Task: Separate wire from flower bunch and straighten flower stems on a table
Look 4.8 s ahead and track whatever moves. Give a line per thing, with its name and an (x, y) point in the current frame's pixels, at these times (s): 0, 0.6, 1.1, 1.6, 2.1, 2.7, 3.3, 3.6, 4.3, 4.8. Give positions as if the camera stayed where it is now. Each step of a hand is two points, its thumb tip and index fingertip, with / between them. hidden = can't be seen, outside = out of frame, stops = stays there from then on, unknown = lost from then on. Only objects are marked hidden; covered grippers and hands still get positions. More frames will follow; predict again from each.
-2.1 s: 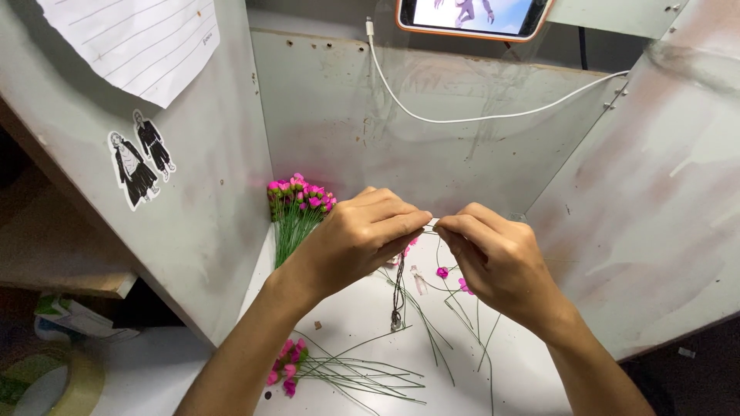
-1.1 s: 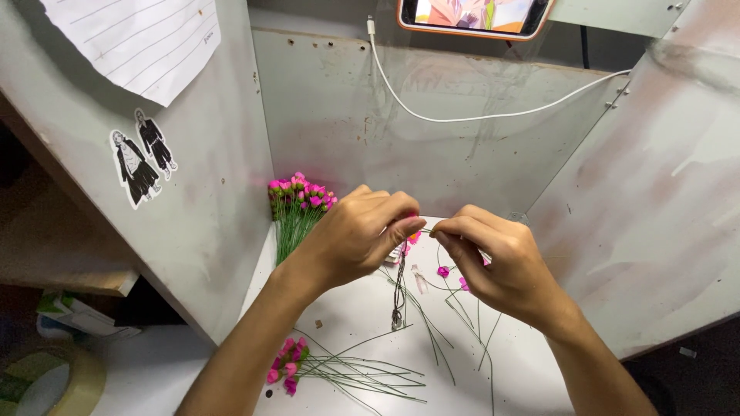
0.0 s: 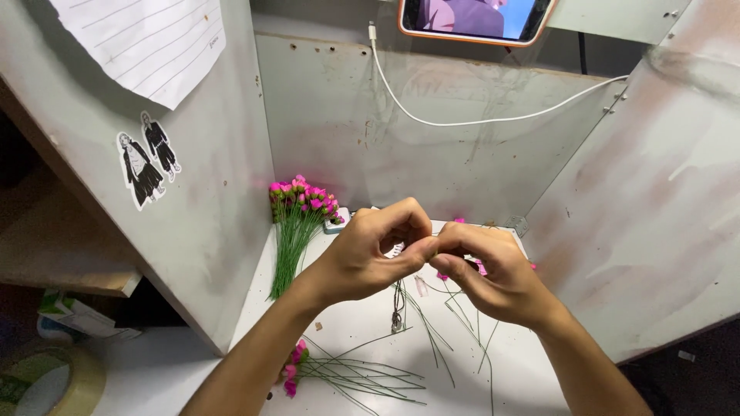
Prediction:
pink flower bud on green wire stem: (435, 240) (433, 252) (436, 251) (434, 252) (427, 260) (431, 254) (437, 250) (437, 247) (415, 245) (394, 256)
left hand: (435, 246)/(427, 250) (432, 242)/(446, 200) (434, 242)/(453, 192) (439, 237)/(430, 259) (422, 247)/(405, 269) (436, 247)/(421, 267) (438, 244)/(411, 260) (437, 241)/(407, 260) (414, 231)/(393, 247) (382, 231)/(357, 243)
right hand: (437, 256)/(426, 264) (435, 259)/(433, 270) (432, 260)/(432, 276) (434, 256)/(437, 276) (434, 269)/(416, 274) (439, 263)/(418, 280) (443, 257)/(432, 280) (444, 256)/(437, 281) (427, 265)/(420, 285) (418, 281)/(413, 297)

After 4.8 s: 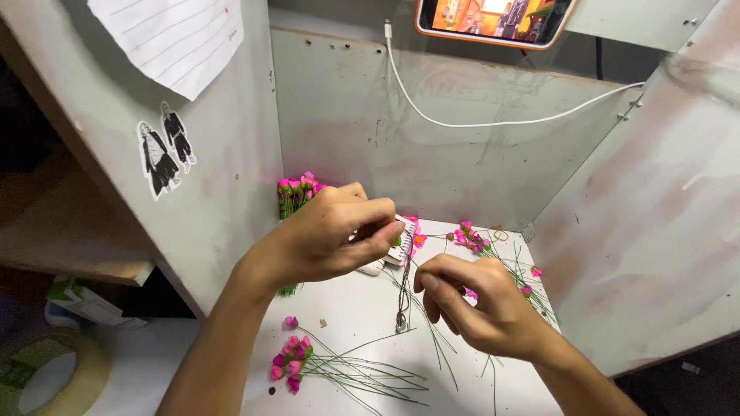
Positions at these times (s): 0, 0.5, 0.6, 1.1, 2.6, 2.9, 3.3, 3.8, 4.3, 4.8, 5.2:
pink flower bud on green wire stem: (407, 255) (409, 280) (418, 306) (350, 375) hidden hidden hidden hidden hidden hidden hidden
pink flower bud on green wire stem: hidden (436, 277) (436, 277) (436, 277) (452, 191) (452, 201) (454, 205) (454, 210) (445, 215) stops
left hand: (395, 229)/(370, 241) (376, 235)/(346, 248) (385, 264)/(353, 278) (300, 343)/(292, 358) (444, 171)/(443, 210) (448, 180)/(449, 214) (453, 186)/(437, 227) (458, 195)/(427, 218) (445, 201)/(425, 228) (444, 202)/(423, 228) (446, 195)/(420, 231)
right hand: (430, 281)/(424, 297) (465, 338)/(459, 345) (484, 355)/(473, 358) (430, 403)/(435, 405) (462, 202)/(457, 196) (456, 209)/(450, 203) (459, 215)/(455, 217) (460, 220)/(455, 222) (452, 204)/(437, 235) (448, 208)/(433, 233) (445, 210)/(439, 234)

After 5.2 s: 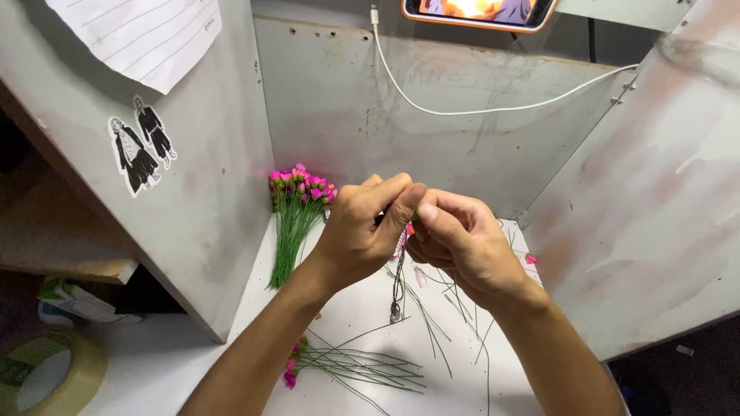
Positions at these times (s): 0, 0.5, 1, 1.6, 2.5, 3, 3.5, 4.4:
pink flower bud on green wire stem: (416, 216) (419, 218) (411, 212) (419, 217) (402, 254) (380, 323) (327, 365) hidden
left hand: (419, 192)/(395, 227) (420, 192)/(399, 229) (435, 215)/(399, 232) (420, 212)/(403, 237) (395, 233)/(368, 254) (349, 288)/(314, 312) (290, 347)/(266, 377) (294, 355)/(264, 364)
right hand: (420, 206)/(416, 230) (423, 208)/(418, 239) (427, 223)/(414, 236) (423, 225)/(410, 234) (414, 267)/(417, 279) (446, 356)/(451, 378) (482, 321)/(484, 330) (477, 235)/(490, 252)

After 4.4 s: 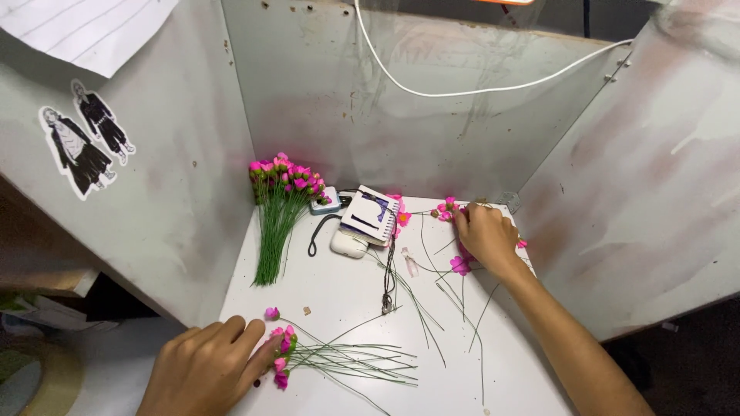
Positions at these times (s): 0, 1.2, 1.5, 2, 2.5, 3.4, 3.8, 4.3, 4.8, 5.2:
pink flower bud on green wire stem: (461, 215) (393, 208) (395, 212) (402, 222) (394, 216) (386, 228) (391, 231) (392, 242) (397, 244) (385, 272)
left hand: (279, 339)/(247, 349) (386, 203)/(384, 199) (386, 203)/(371, 221) (396, 215)/(378, 229) (413, 220)/(387, 231) (400, 229)/(375, 256) (398, 220)/(357, 251) (393, 237)/(366, 257) (400, 242)/(371, 253) (362, 280)/(332, 292)
right hand: (461, 213)/(474, 230) (408, 211)/(413, 221) (405, 218)/(403, 222) (411, 204)/(400, 239) (410, 210)/(402, 244) (405, 227)/(397, 252) (411, 226)/(406, 252) (404, 242)/(401, 263) (404, 250)/(398, 252) (410, 279)/(410, 287)

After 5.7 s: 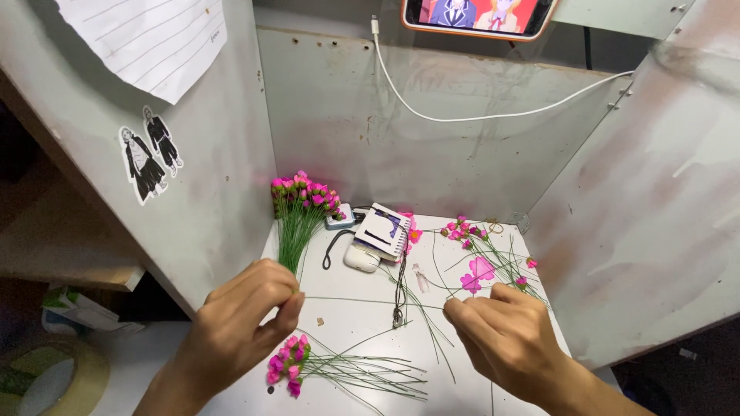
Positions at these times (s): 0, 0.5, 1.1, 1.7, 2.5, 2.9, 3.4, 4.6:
pink flower bud on green wire stem: (358, 300) (312, 352) (322, 328) stops
pink flower bud on green wire stem: hidden hidden (473, 250) (447, 219) (437, 226) (436, 218) (448, 223) (444, 228)
left hand: (304, 298)/(290, 313) (304, 357)/(294, 366) (302, 343)/(301, 334) (421, 211)/(410, 228) (440, 214)/(419, 221) (445, 219)/(427, 224) (443, 233)/(446, 217) (418, 225)/(436, 238)
right hand: (458, 308)/(456, 316) (495, 267)/(507, 281) (483, 257)/(488, 266) (454, 231)/(456, 231) (441, 234)/(432, 232) (446, 232)/(437, 233) (455, 229)/(444, 231) (449, 231)/(448, 235)

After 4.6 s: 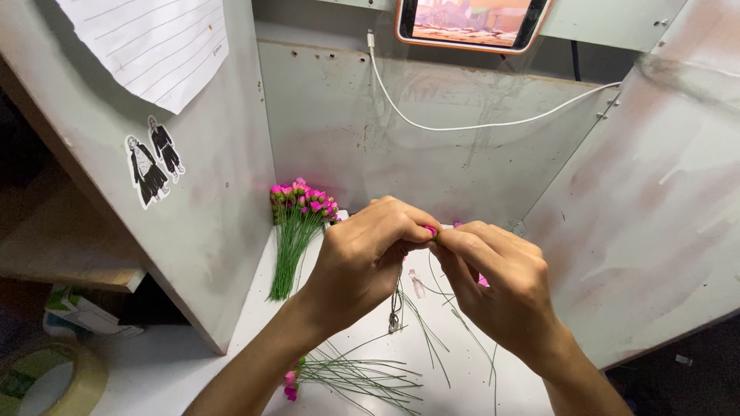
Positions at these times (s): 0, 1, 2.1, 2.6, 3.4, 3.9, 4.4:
pink flower bud on green wire stem: (434, 232) (362, 257) (378, 324) (381, 325) (386, 334) (381, 342) (384, 344)
left hand: (409, 229)/(426, 242) (326, 231)/(324, 230) (334, 299)/(342, 300) (346, 309)/(354, 305) (372, 346)/(373, 315) (375, 334)/(361, 345) (377, 346)/(373, 354)
right hand: (440, 235)/(438, 239) (414, 319)/(417, 331) (448, 368)/(455, 378) (429, 362)/(424, 343) (397, 336)/(393, 333) (379, 353)/(384, 333) (387, 360)/(385, 347)

